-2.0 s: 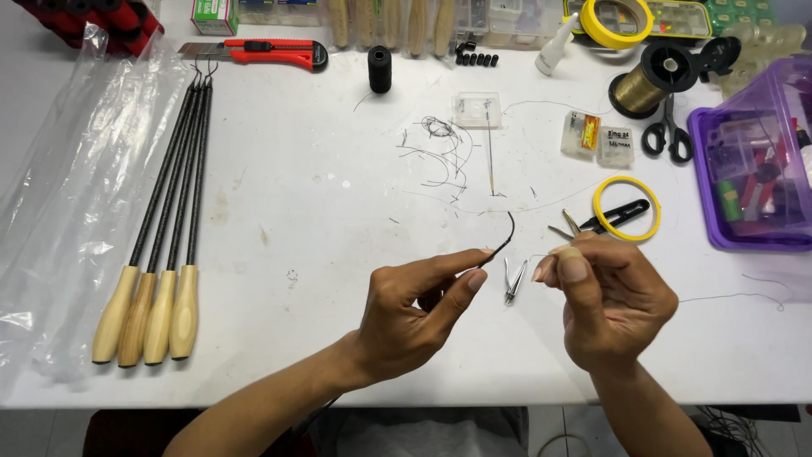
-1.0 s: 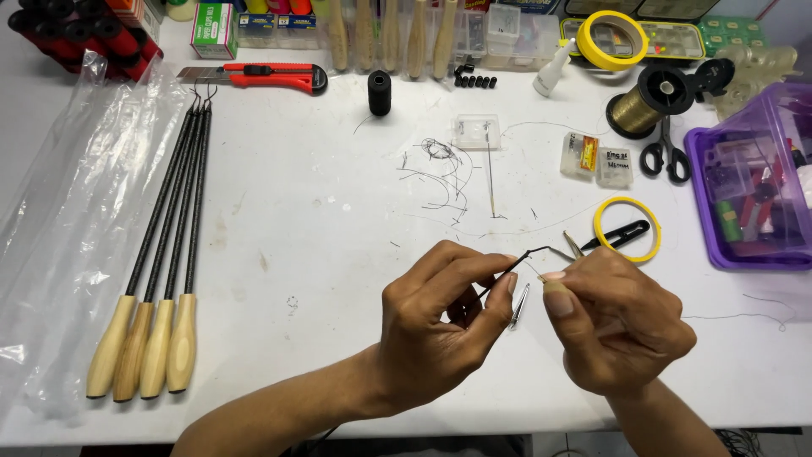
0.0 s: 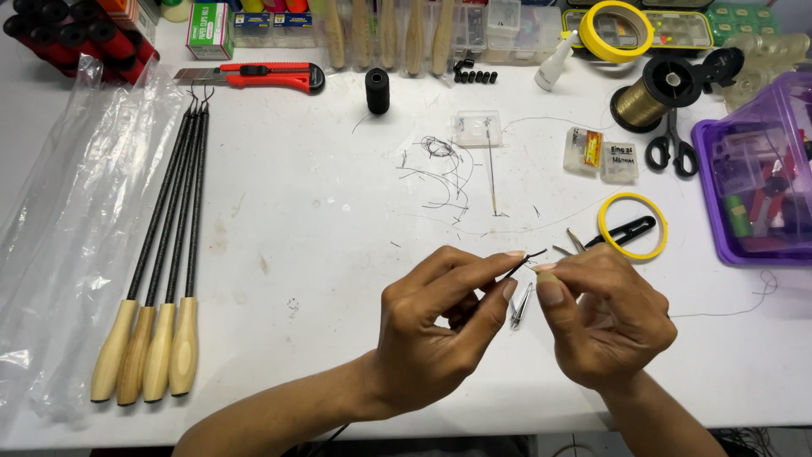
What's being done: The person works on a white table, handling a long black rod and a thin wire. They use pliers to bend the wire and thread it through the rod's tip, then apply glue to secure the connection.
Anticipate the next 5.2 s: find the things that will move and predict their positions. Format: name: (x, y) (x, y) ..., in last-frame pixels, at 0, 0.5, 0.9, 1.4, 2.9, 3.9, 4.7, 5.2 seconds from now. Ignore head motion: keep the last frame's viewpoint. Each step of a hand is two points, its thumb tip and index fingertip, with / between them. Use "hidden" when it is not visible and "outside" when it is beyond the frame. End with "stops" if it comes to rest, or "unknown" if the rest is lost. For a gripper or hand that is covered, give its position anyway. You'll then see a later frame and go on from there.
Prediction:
thin wire: (534, 268) (532, 282) (530, 271) (557, 271) (557, 247) (556, 247) (550, 257) (551, 261)
white glue bottle: (551, 70) (551, 70) (551, 70) (551, 70) (607, 62) hidden (553, 103) (521, 138)
small white glue cap: (567, 43) (567, 43) (567, 43) (567, 43) (613, 43) hidden (514, 123) (514, 123)
left hand: (508, 286)/(517, 258) (511, 291)/(525, 262) (505, 285)/(520, 268) (505, 298)/(520, 273) (495, 274)/(509, 253) (496, 273)/(510, 252) (497, 277)/(511, 251) (505, 282)/(517, 255)
right hand: (547, 280)/(554, 269) (541, 301)/(551, 213) (540, 291)/(534, 239) (564, 102)/(580, 78) (611, 48)/(593, 69) (618, 52)/(578, 91) (538, 97)/(536, 86) (506, 141)/(514, 141)

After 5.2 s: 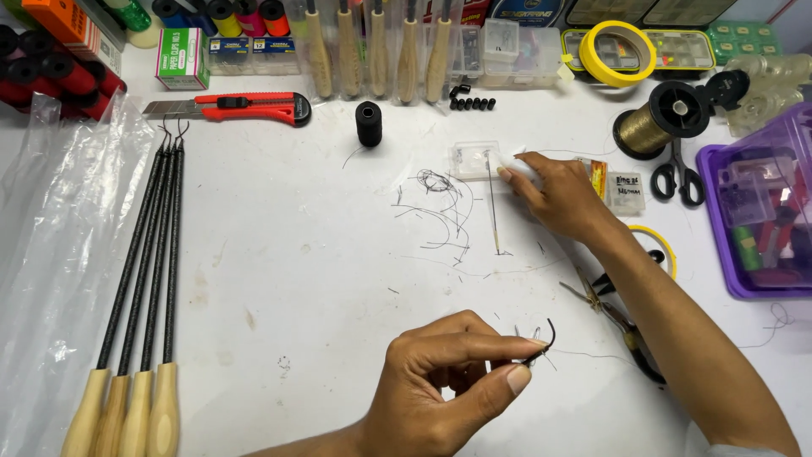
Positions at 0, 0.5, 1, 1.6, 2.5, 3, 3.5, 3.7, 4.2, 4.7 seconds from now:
thin wire: (577, 354) (578, 354) (574, 353) (574, 353) (575, 354) (582, 361) (584, 364) (586, 370) stops
white glue bottle: (523, 171) (518, 171) (517, 168) (515, 164) (525, 162) (544, 185) (539, 236) (550, 254) (554, 266) (571, 111)
right hand: (508, 175)/(516, 172) (497, 173)/(509, 175) (497, 170)/(513, 174) (497, 167)/(524, 179) (504, 161)/(511, 165) (523, 196)/(530, 193) (522, 241)/(528, 224) (527, 252)/(533, 236) (541, 260)/(539, 245) (554, 114)/(572, 126)

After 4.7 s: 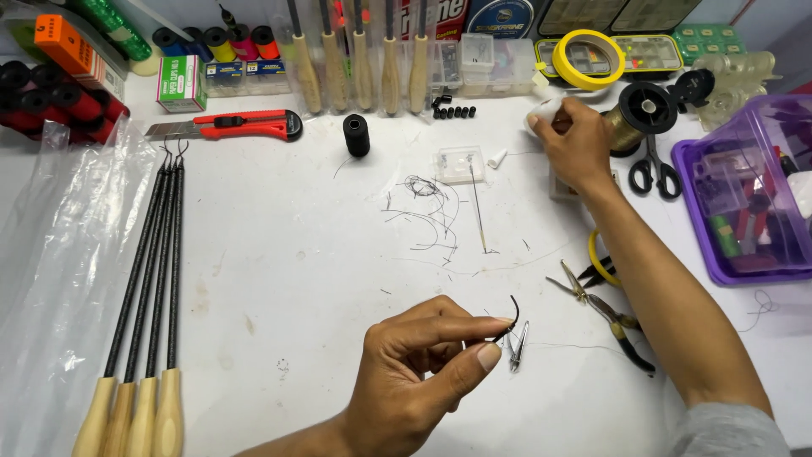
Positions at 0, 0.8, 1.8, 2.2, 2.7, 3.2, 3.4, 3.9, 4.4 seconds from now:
thin black rod with curved tip: (499, 338) (498, 330) (504, 338) (513, 363) (505, 360) (506, 358) (507, 363) (515, 356) (511, 343)
thin wire: (551, 344) (550, 335) (515, 339) (536, 348) (531, 341) (520, 340) stops
white glue bottle: (546, 114) (534, 95) (535, 117) stops
left hand: (492, 353)/(505, 325) (490, 346)/(500, 319) (492, 357)/(507, 327) (500, 382)/(521, 356) (491, 383)/(513, 352) (494, 379)/(512, 351) (499, 382)/(513, 352) (498, 360)/(514, 357) (495, 349)/(502, 348)
right hand: (531, 117)/(548, 128) (532, 101)/(567, 83) (542, 356)/(512, 295) (564, 357)/(527, 324) (552, 342)/(525, 312) (527, 341)/(526, 321) (527, 346)/(525, 326) (535, 353)/(533, 319) (537, 339)/(542, 335)

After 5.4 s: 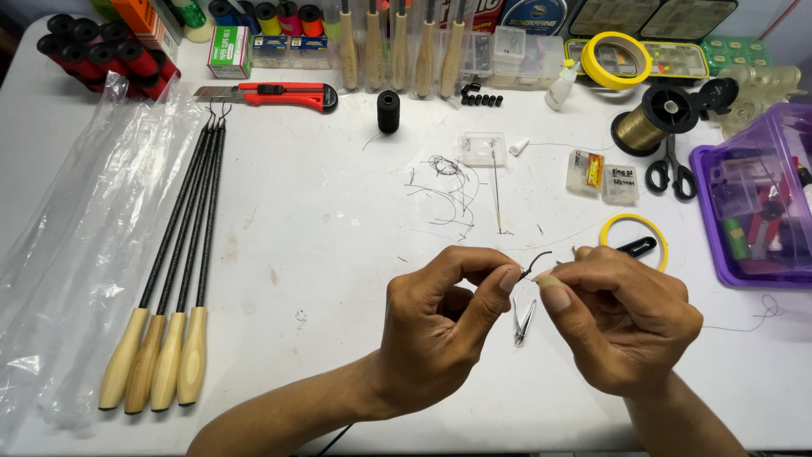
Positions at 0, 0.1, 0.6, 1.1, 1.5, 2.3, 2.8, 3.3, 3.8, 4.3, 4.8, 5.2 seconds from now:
thin black rod with curved tip: (523, 274) (522, 273) (517, 273) (514, 283) (516, 287) (512, 278) (513, 277) (516, 270) (515, 271) (518, 271) (514, 265) (512, 262)
left hand: (507, 279)/(510, 279) (508, 278)/(507, 278) (504, 275)/(504, 276) (511, 272)/(509, 282) (514, 274)/(512, 281) (516, 293)/(499, 290) (511, 292)/(503, 291) (507, 283)/(509, 289) (511, 287)/(511, 286) (505, 281)/(518, 284) (509, 283)/(511, 279) (501, 274)/(515, 273)

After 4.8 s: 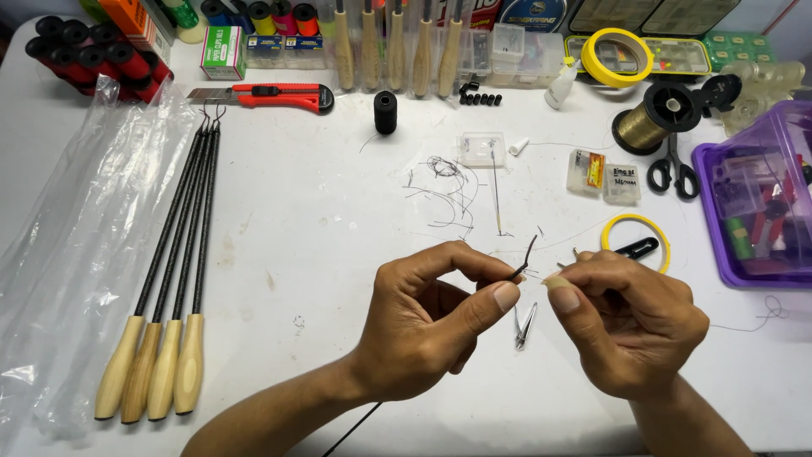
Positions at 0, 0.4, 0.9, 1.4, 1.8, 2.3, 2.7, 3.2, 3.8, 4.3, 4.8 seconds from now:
thin black rod with curved tip: (514, 275) (511, 272) (513, 271) (490, 288) (495, 255) (482, 257) (485, 250) (480, 250) (488, 252) (494, 249) (487, 246)
thin wire: (537, 277) (535, 274) (533, 271) (525, 279) (538, 260) (544, 303) (543, 302) (546, 298) (539, 305) (530, 307) (522, 298)
small silver nail clipper: (523, 329) (523, 329) (523, 329) (523, 329) (523, 329) (523, 329) (522, 347) (678, 222) (664, 224) stops
large gold nail clipper: (572, 256) (572, 256) (572, 256) (572, 256) (572, 256) (572, 256) (572, 256) (572, 256) (578, 268) (590, 243) (524, 259)
left hand: (509, 294)/(510, 290) (500, 285)/(515, 282) (507, 286)/(507, 282) (517, 297)/(511, 277) (503, 275)/(503, 269) (498, 269)/(495, 264) (497, 266)/(496, 263) (495, 265)/(492, 264) (500, 270)/(497, 268) (503, 269)/(500, 267) (496, 262)/(497, 259)
right hand: (557, 285)/(561, 284) (557, 282)/(562, 282) (553, 280)/(556, 279) (537, 283)/(543, 284) (573, 274)/(587, 243) (529, 344)/(544, 321) (509, 378)/(517, 373) (675, 232)/(682, 231) (567, 274)/(577, 257) (594, 250)/(597, 243) (579, 285)/(655, 195)

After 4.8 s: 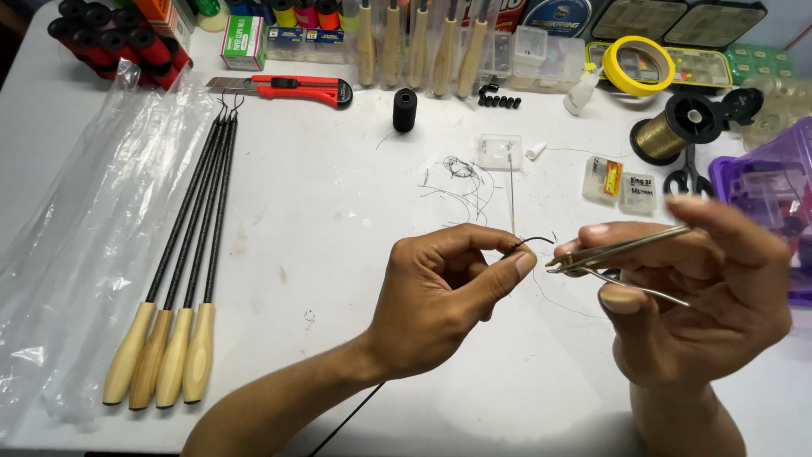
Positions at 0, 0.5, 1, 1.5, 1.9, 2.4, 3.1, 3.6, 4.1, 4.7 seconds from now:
thin black rod with curved tip: (515, 246) (507, 242) (503, 246) (502, 244) (502, 243) (501, 235) (518, 257) (525, 269) (507, 279) (503, 274)
thin wire: (549, 300) (533, 281) (532, 281) (531, 274) (534, 275) (552, 291) (544, 270) (571, 283) stops
large gold nail clipper: (609, 255) (554, 238) (549, 249) (551, 251) (556, 256) (528, 354) (521, 347) stops
left hand: (525, 262)/(525, 259) (518, 254)/(523, 251) (516, 255)/(522, 248) (513, 254)/(521, 244) (512, 255)/(519, 246) (515, 249)/(514, 247) (529, 274)/(530, 266) (535, 282)/(522, 279) (510, 297)/(520, 293) (525, 296)/(522, 293)
right hand: (612, 289)/(695, 202) (562, 296)/(629, 248) (553, 302)/(621, 253) (557, 298)/(619, 258) (557, 297)/(616, 259) (515, 378)/(508, 326) (581, 292)/(543, 261) (608, 299)/(607, 301) (603, 297)/(602, 298) (602, 296)/(600, 298)

